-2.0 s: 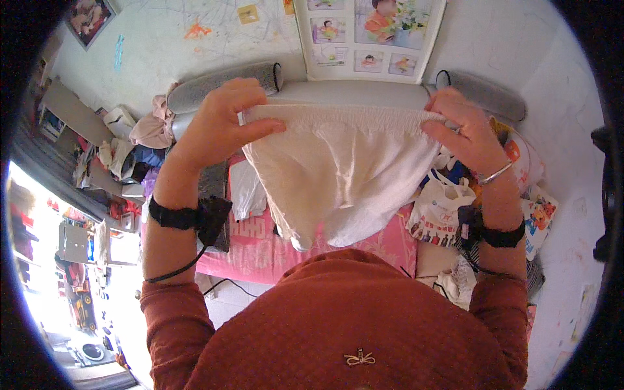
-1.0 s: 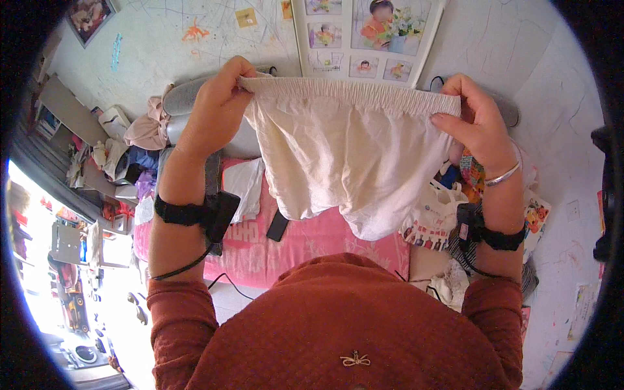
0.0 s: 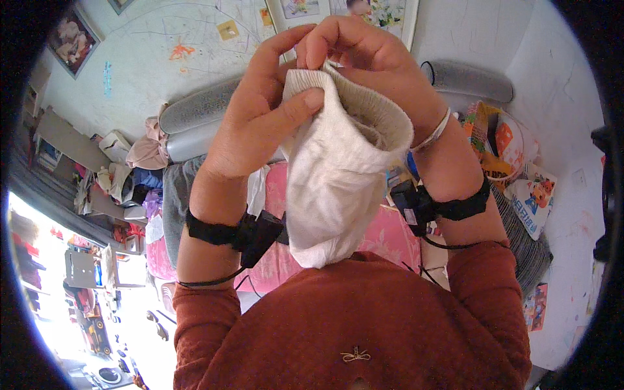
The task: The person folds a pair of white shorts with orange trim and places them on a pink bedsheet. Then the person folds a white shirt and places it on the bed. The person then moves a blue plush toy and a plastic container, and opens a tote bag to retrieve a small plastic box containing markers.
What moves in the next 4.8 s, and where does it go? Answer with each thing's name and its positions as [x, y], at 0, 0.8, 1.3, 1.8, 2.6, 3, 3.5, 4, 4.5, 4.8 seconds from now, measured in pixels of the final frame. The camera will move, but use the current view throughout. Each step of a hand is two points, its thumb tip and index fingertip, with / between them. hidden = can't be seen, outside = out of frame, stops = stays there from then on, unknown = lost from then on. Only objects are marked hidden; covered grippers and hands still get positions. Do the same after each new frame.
cream white shorts: [336, 168] [299, 108] [273, 138] [263, 139] [316, 212] [355, 209] [346, 200] [354, 198] stops
left hand: [317, 88]/[308, 30] [225, 41]/[227, 25] [169, 73]/[178, 59] [114, 100]/[115, 84] [265, 131]/[260, 116] [267, 198]/[283, 206] [262, 196]/[286, 185] [259, 186]/[266, 187] [275, 186]/[296, 187] [262, 185]/[274, 183]
right hand: [316, 73]/[305, 58] [369, 150]/[345, 164] [370, 148]/[347, 148] [405, 164]/[407, 155] [324, 259]/[302, 255] [359, 202]/[348, 194] [355, 205]/[351, 172] [362, 213]/[360, 171] [371, 213]/[374, 169] [376, 209]/[380, 169]

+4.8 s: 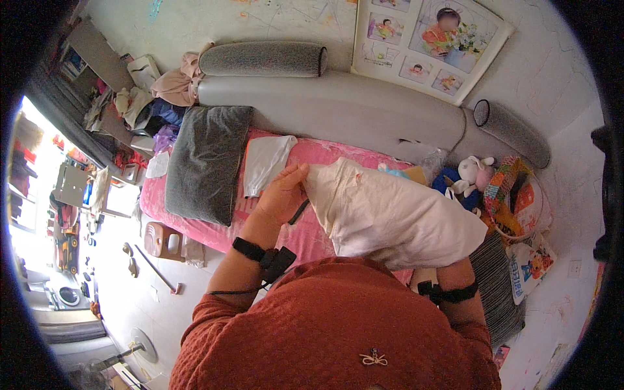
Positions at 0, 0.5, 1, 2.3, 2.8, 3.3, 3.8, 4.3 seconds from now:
left hand: [302, 164]/[315, 166] [305, 173]/[308, 165] [319, 180]/[318, 177] [335, 208]/[347, 207] [332, 211]/[347, 196] [322, 200]/[336, 189] [326, 201]/[334, 182] [320, 197]/[315, 175]
right hand: [408, 230]/[421, 191] [411, 226]/[422, 190] [410, 226]/[419, 194] [409, 218]/[410, 194] [403, 215]/[402, 194] [399, 212]/[399, 193] [412, 212]/[411, 184] [428, 214]/[421, 195]

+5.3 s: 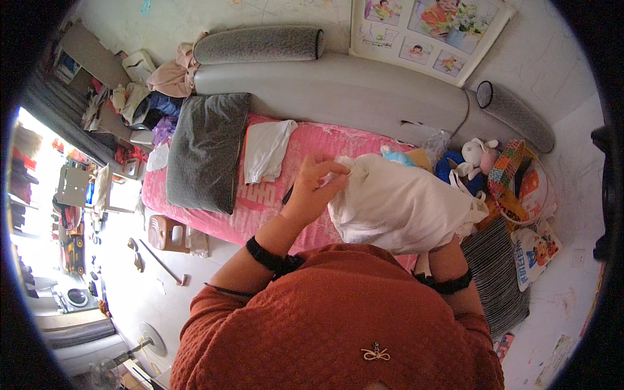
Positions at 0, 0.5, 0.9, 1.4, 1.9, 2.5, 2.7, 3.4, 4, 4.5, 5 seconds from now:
cream white shorts: [402, 205] [404, 194] [402, 198] [383, 193] [360, 176] [341, 192] [338, 234] [339, 220] [336, 225] [283, 163] [267, 145]
left hand: [342, 180]/[343, 172] [319, 165]/[327, 158] [317, 149]/[349, 156] [326, 160]/[332, 154] [310, 137]/[315, 133] [301, 215]/[298, 206] [306, 258]/[305, 253] [315, 212]/[302, 196] [323, 219]/[314, 212] [274, 154]/[270, 154] [277, 197]/[281, 199]
right hand: [402, 195]/[397, 174] [421, 197]/[424, 174] [429, 193]/[429, 171] [429, 187]/[413, 170] [443, 164]/[423, 161] [389, 233]/[389, 224] [371, 268]/[373, 262] [376, 207]/[379, 205] [342, 219]/[347, 210] [370, 239]/[372, 240] [391, 195]/[401, 193]

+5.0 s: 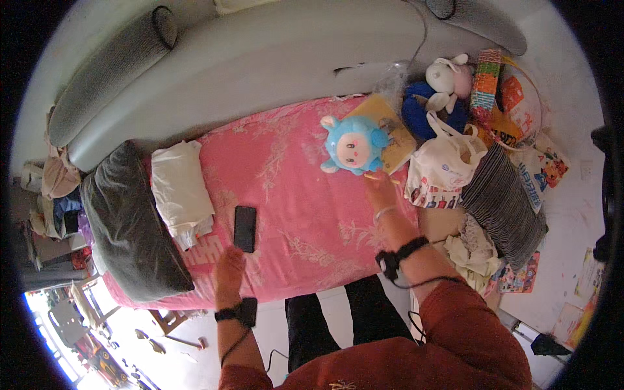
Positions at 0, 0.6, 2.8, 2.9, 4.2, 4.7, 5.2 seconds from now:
blue plush toy: [354, 144] [351, 172] [396, 282] [394, 280] [448, 221] [451, 211] [459, 202]
colorful woven basket: [497, 96] [497, 96] hidden hidden [507, 95] [546, 108] [596, 131]
left hand: [226, 253]/[231, 251] [301, 250]/[298, 245] [376, 308]/[364, 267] [371, 309]/[360, 268] [468, 248]/[421, 220] [471, 237]/[426, 206] [469, 235]/[435, 204]
right hand: [362, 178]/[374, 167] [363, 182]/[369, 175] [471, 254]/[446, 239] [471, 247]/[447, 234] [515, 141]/[511, 147] [541, 122]/[534, 120] [589, 150]/[583, 147]

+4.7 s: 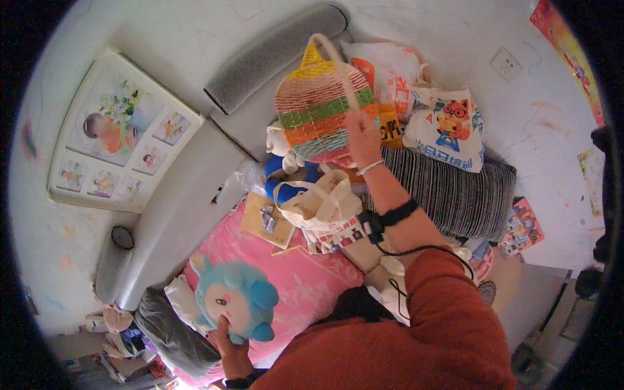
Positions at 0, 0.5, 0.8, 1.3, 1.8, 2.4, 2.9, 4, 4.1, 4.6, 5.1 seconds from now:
blue plush toy: [235, 299] [241, 291] [236, 297] [236, 302] [239, 308] [241, 302] [235, 304] [234, 300] [236, 301] [242, 299] [260, 282]
colorful woven basket: [324, 109] [379, 50] [355, 67] [345, 106] [345, 112] stops
white tote bag with a row of printed figures: [323, 212] [323, 212] [323, 212] [323, 212] [321, 214] [323, 223] [332, 250] [375, 65] [363, 74] [347, 113] [347, 113]
left hand: [220, 319]/[221, 302] [230, 316]/[227, 298] [224, 318]/[225, 302] [221, 320]/[225, 304] [224, 326]/[229, 312] [223, 320]/[229, 305] [222, 324]/[223, 307] [218, 321]/[222, 303] [221, 322]/[222, 303] [224, 318]/[229, 302] [252, 292]/[253, 287]
right hand: [352, 115]/[351, 116] [427, 76]/[415, 84] [383, 87]/[382, 92] [355, 125]/[360, 117] [332, 239]/[331, 231] [337, 255]/[340, 252] [337, 241]/[340, 235] outside [365, 19]/[369, 12] [372, 101]/[374, 97] [339, 203]/[341, 203]

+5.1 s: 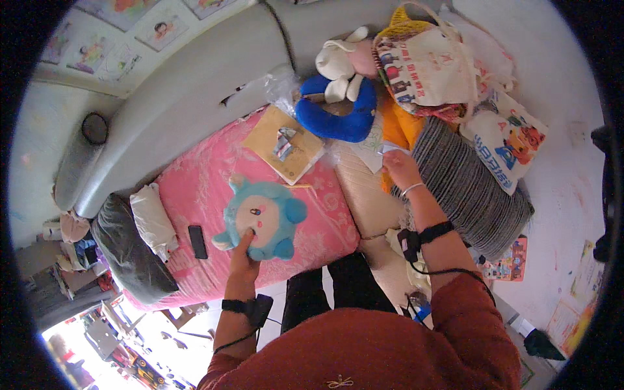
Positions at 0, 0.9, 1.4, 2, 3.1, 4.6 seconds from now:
blue plush toy: [261, 219] [271, 218] [271, 216] [269, 215] [272, 206] [240, 202]
tan paper notebook: [283, 144] [272, 151] [271, 145] [343, 180] [341, 185] [378, 151]
left hand: [250, 231]/[249, 223] [264, 223]/[261, 221] [266, 220]/[260, 217] [264, 219]/[259, 218] [274, 205]/[262, 198] [277, 194]/[276, 179]
right hand: [383, 157]/[383, 158] [305, 160]/[316, 151] [309, 157]/[311, 150] [372, 201]/[376, 196] [364, 190]/[365, 186] [396, 151]/[399, 153]

